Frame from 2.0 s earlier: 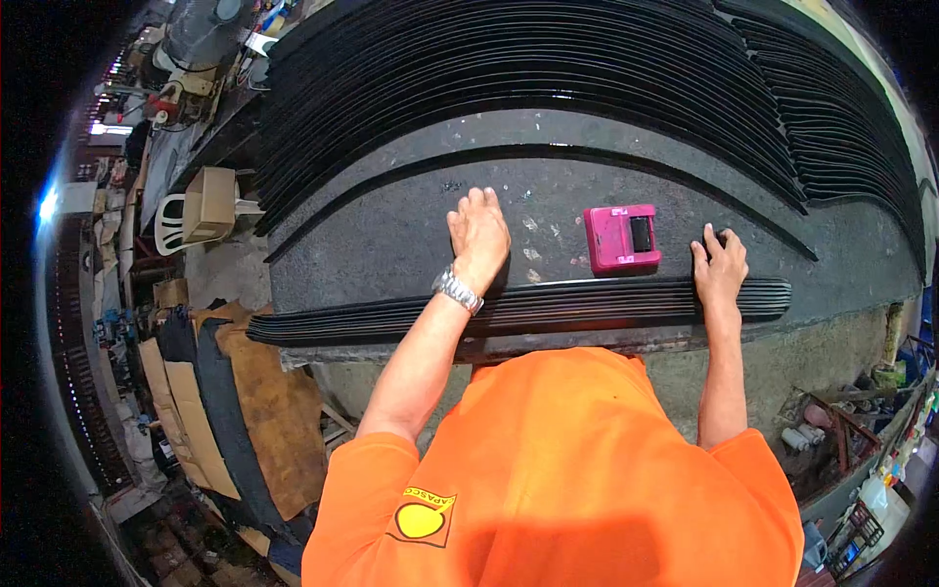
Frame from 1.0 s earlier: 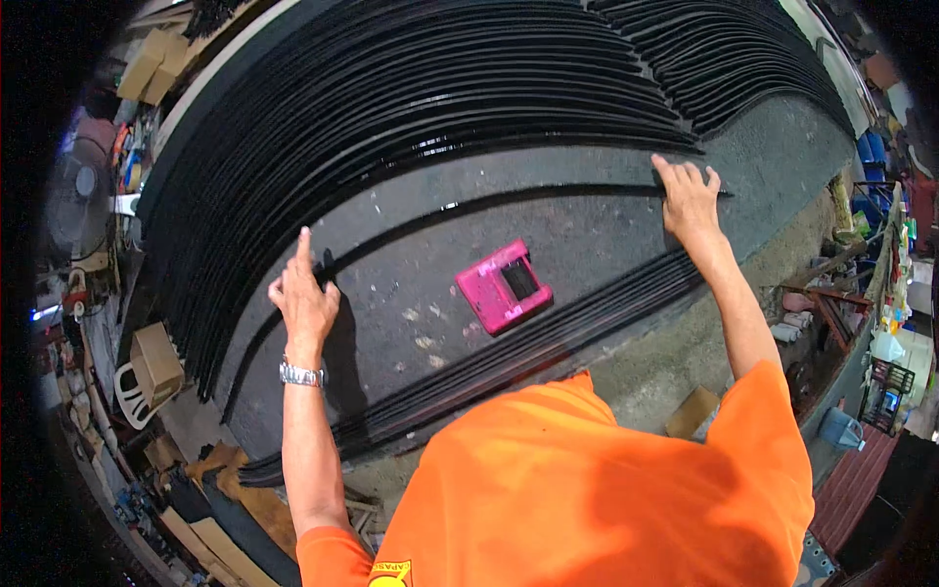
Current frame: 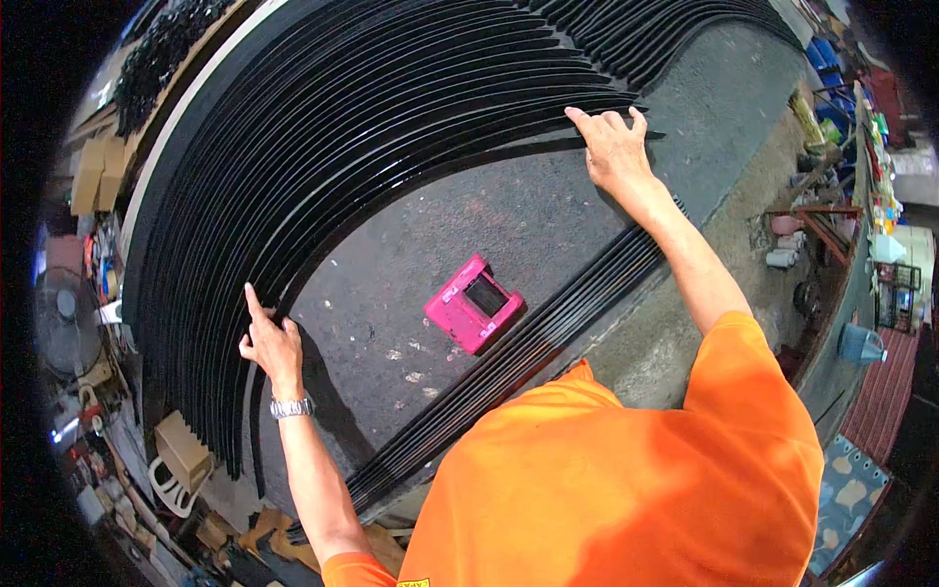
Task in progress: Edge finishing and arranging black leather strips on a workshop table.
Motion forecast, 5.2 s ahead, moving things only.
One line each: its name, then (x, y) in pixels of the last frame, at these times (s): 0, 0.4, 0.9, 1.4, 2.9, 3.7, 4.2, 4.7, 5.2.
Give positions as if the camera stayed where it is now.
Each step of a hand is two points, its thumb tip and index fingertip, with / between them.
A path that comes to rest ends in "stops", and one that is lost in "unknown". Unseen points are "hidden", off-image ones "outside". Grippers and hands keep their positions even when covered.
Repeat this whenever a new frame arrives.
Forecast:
long black leather strip: (403, 185) (403, 182) (367, 193) (367, 193) (367, 193) (367, 193) (303, 250) (309, 244) (323, 230)
left hand: (282, 323)/(246, 285) (276, 323)/(242, 285) (311, 376)/(269, 359) (356, 410)/(318, 409) (283, 454)/(254, 447) (271, 455)/(260, 452) (253, 457)/(246, 455) (254, 455)/(250, 454) (256, 474)/(250, 468)
right hand: (593, 142)/(569, 107) (602, 128)/(578, 97) (589, 185)/(588, 155) (607, 168)/(598, 143) (407, 398)/(383, 381) (401, 369)/(383, 347) (400, 367)/(382, 345) (401, 368)/(384, 345) (386, 387)/(368, 368)

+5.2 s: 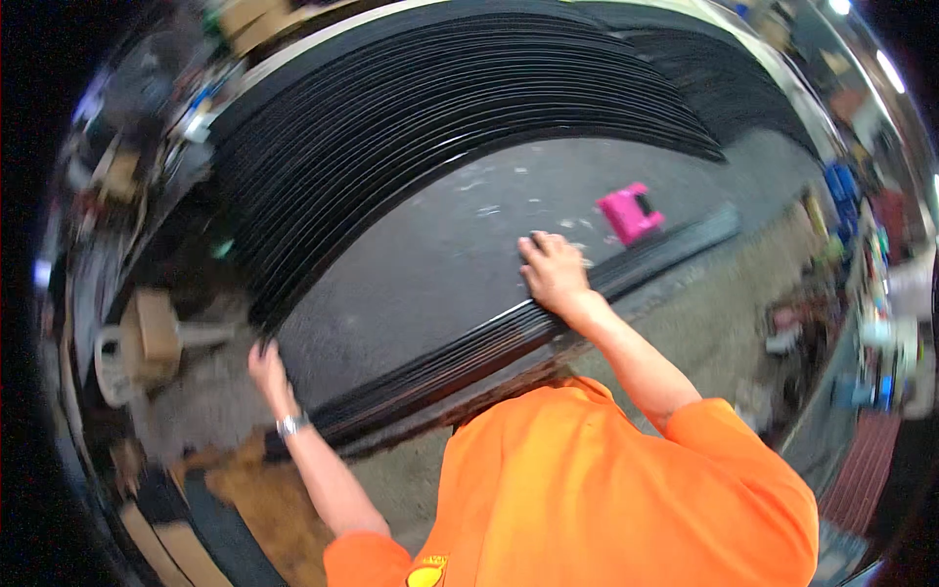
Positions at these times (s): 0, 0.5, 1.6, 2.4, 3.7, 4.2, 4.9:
left hand: (269, 345)/(259, 342) (344, 330)/(315, 346) (684, 275)/(693, 231) (691, 254)/(690, 221) (696, 246)/(684, 217) stops
right hand: (523, 269)/(520, 241) (516, 267)/(520, 245) (696, 369)/(708, 352) (734, 261)/(748, 235) (722, 224)/(721, 199) (724, 227)/(722, 208) (720, 227)/(718, 208)

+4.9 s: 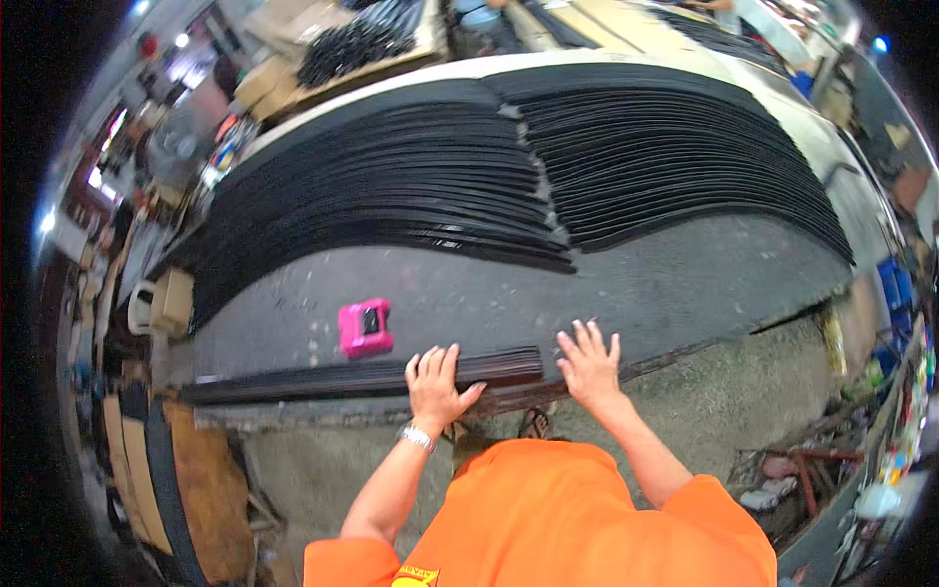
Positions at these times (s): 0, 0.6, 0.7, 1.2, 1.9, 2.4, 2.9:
right hand: (562, 362)/(564, 335) (634, 358)/(640, 337) (632, 353)/(641, 329) (621, 320)/(635, 296) (631, 317)/(643, 295) (622, 319)/(636, 297) (622, 317)/(635, 295)

